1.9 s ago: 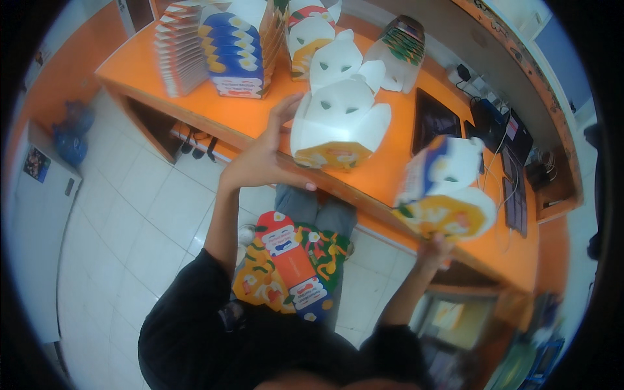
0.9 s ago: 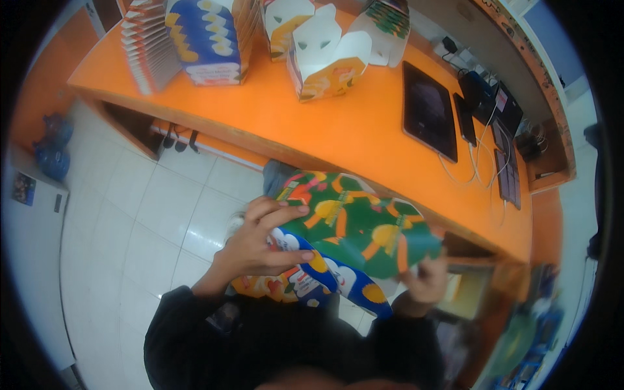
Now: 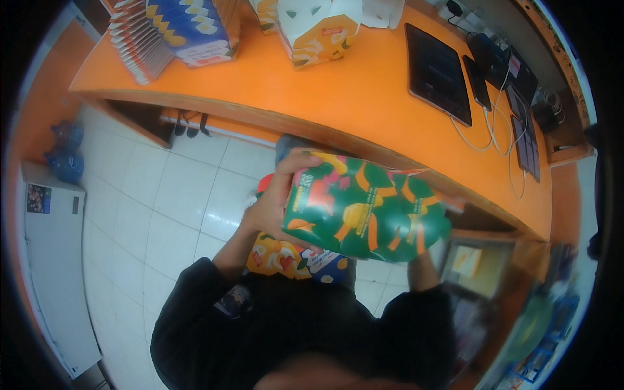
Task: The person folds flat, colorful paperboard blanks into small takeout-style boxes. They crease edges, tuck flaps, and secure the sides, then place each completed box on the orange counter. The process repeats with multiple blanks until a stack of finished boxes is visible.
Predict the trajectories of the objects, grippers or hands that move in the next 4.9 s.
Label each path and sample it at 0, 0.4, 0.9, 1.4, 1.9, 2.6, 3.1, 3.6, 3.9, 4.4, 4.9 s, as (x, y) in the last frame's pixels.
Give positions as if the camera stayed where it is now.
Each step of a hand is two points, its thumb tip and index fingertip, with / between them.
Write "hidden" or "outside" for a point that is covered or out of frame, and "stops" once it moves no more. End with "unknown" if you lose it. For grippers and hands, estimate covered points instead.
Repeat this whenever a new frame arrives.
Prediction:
colorful paperboard takeout box: (331, 207) (341, 204) (341, 199) (337, 197) (312, 189) (335, 208) (338, 222) (244, 175) (240, 173) (255, 166) (288, 176)
colorful paperboard takeout box: (409, 216) (404, 215) (413, 205) (407, 205) (384, 198) (399, 222) (398, 235) hidden hidden hidden hidden
colorful paperboard takeout box: (318, 32) (318, 32) (318, 32) (318, 32) (318, 32) (318, 32) (318, 32) (318, 32) (322, 47) (369, 85) (406, 193)
left hand: (316, 248)/(316, 160) (321, 245)/(326, 160) (324, 236)/(332, 151) (334, 197)/(326, 141) (305, 178)/(303, 171) (316, 221)/(324, 156) (314, 264)/(317, 183) (213, 215)/(202, 142) (209, 224)/(215, 173) (217, 211)/(233, 185) (264, 217)/(244, 142)
right hand: (356, 228)/(368, 171) (348, 219)/(358, 166) (361, 223)/(368, 172) (356, 208)/(358, 162) (332, 213)/(331, 172) (336, 262)/(322, 234) (329, 253)/(315, 229) (352, 45)/(347, 18) (325, 30)/(321, 25) (363, 96)/(364, 75) (375, 218)/(370, 187)

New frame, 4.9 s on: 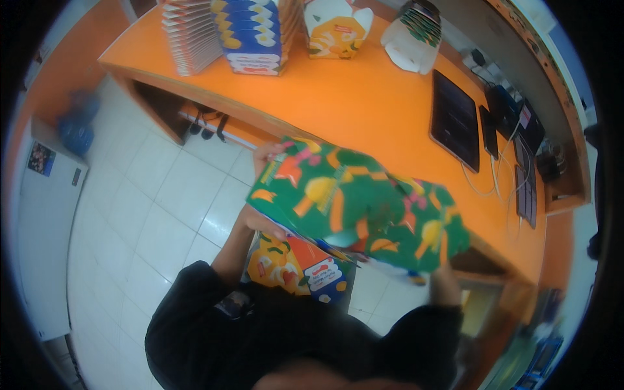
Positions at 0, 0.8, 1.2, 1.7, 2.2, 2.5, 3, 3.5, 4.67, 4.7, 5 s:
colorful paperboard takeout box: (314, 195) (338, 203) (350, 206) (343, 230) (277, 173) (263, 177) (259, 174) (268, 172) (321, 210) (321, 211) (327, 199)
colorful paperboard takeout box: (414, 226) (410, 219) (408, 219) (404, 254) hidden hidden hidden hidden hidden hidden hidden
colorful paperboard takeout box: (336, 31) (336, 31) (336, 31) (336, 31) (336, 31) (336, 31) (365, 95) (394, 131) (401, 220) (401, 219) hidden
left hand: (285, 229)/(278, 156) (315, 238)/(320, 155) (334, 233)/(329, 155) (317, 258)/(324, 185) (241, 203)/(257, 163) (219, 200)/(238, 173) (218, 199)/(229, 170) (231, 208)/(221, 151) (297, 226)/(281, 142) (297, 226)/(281, 142) (302, 227)/(287, 143)
right hand: (384, 246)/(384, 217) (383, 216)/(381, 190) (364, 227)/(348, 222) (344, 264)/(334, 248) (387, 169)/(380, 158) (332, 32)/(337, 7) (373, 128)/(363, 115) (375, 155)/(381, 131) (354, 258)/(352, 237) (355, 256)/(353, 239) unknown

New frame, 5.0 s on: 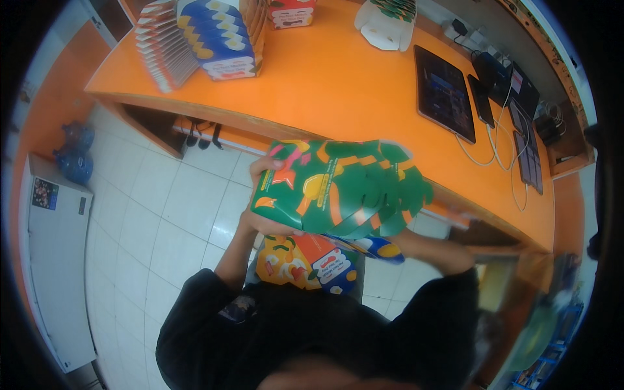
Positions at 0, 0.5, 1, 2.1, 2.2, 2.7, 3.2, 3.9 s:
colorful paperboard takeout box: (317, 190) (325, 186) (324, 210) (250, 188) (246, 186) (258, 178) (282, 180) (279, 167)
colorful paperboard takeout box: (293, 12) (293, 12) (293, 12) outside outside (348, 40) (391, 91) (385, 64)
left hand: (297, 222)/(270, 141) (308, 221)/(284, 151) (304, 218)/(285, 153) (236, 229)/(202, 166) (235, 227)/(199, 166) (263, 220)/(199, 159) (281, 225)/(214, 157) (281, 217)/(223, 152)

